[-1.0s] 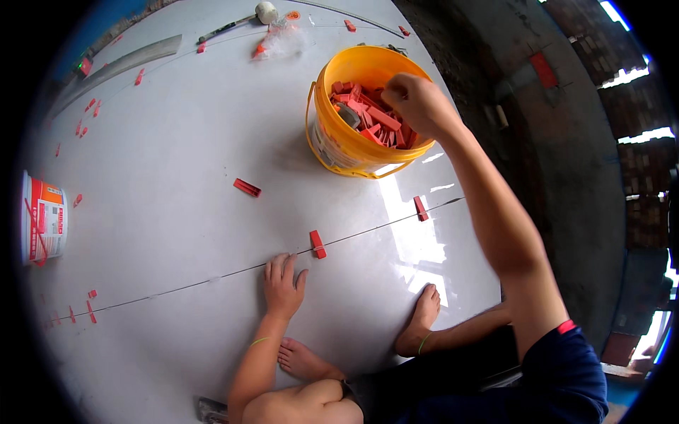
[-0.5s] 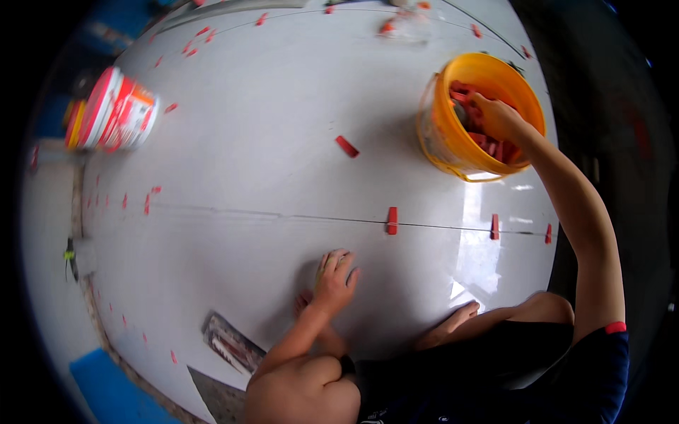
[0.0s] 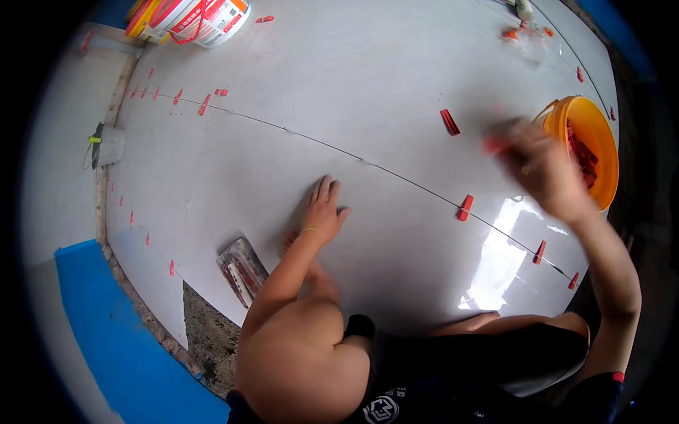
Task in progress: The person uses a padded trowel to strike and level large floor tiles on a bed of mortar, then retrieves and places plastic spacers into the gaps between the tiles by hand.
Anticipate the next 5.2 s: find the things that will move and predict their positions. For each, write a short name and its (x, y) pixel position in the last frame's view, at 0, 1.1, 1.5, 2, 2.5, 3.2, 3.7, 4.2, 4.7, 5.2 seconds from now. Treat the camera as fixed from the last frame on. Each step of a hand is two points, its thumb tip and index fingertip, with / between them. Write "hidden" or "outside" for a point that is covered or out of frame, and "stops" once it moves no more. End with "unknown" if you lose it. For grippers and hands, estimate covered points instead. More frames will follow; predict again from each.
red plastic wedge spacer: (495, 144) (365, 171) (365, 170) (372, 157) stops
red plastic wedge spacer: (450, 122) (450, 122) (450, 122) (450, 122) (447, 119) (289, 153) (295, 139) (295, 128) stops
left hand: (346, 209)/(337, 183) (356, 186)/(377, 160) (356, 191)/(376, 159) (361, 180)/(374, 166) (362, 192)/(359, 159) (294, 158)/(292, 156) (298, 145)/(297, 138) (286, 153)/(298, 130) (291, 144)/(297, 137) (335, 175)/(337, 146)
right hand: (515, 155)/(502, 143) (366, 198)/(363, 186) (367, 189)/(383, 163) (372, 185)/(379, 171) (422, 136)/(444, 121) (298, 167)/(300, 168) (301, 160)/(307, 156) (296, 152)/(305, 132) (302, 147)/(305, 143) (337, 209)/(331, 184)

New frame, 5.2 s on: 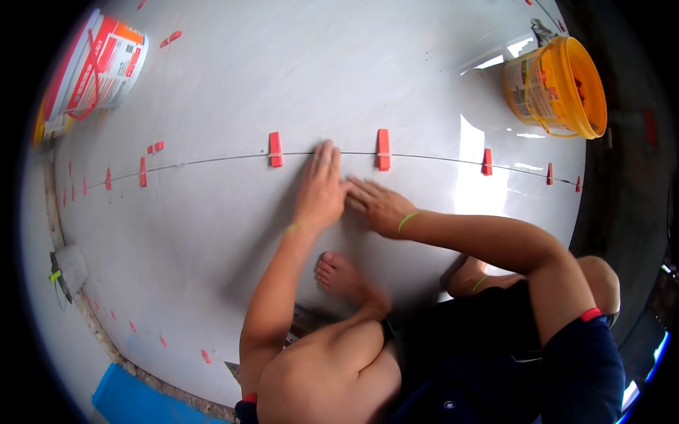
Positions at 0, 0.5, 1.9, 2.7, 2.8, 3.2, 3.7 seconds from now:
bunch of red wedge spacers: hidden hidden (595, 78) (501, 87) (482, 91) (390, 118) (233, 216)
left hand: (346, 182)/(335, 149) (367, 210)/(350, 165) (292, 256)/(279, 238) (304, 256)/(286, 245) (306, 257)/(290, 245) (270, 223)/(265, 194) (194, 229)/(189, 217)
right hand: (364, 217)/(344, 193) (588, 84)/(584, 82) (594, 84)/(595, 80) (569, 68)/(566, 59) (579, 58)/(577, 51) (392, 142)/(385, 130) (214, 208)/(234, 213)

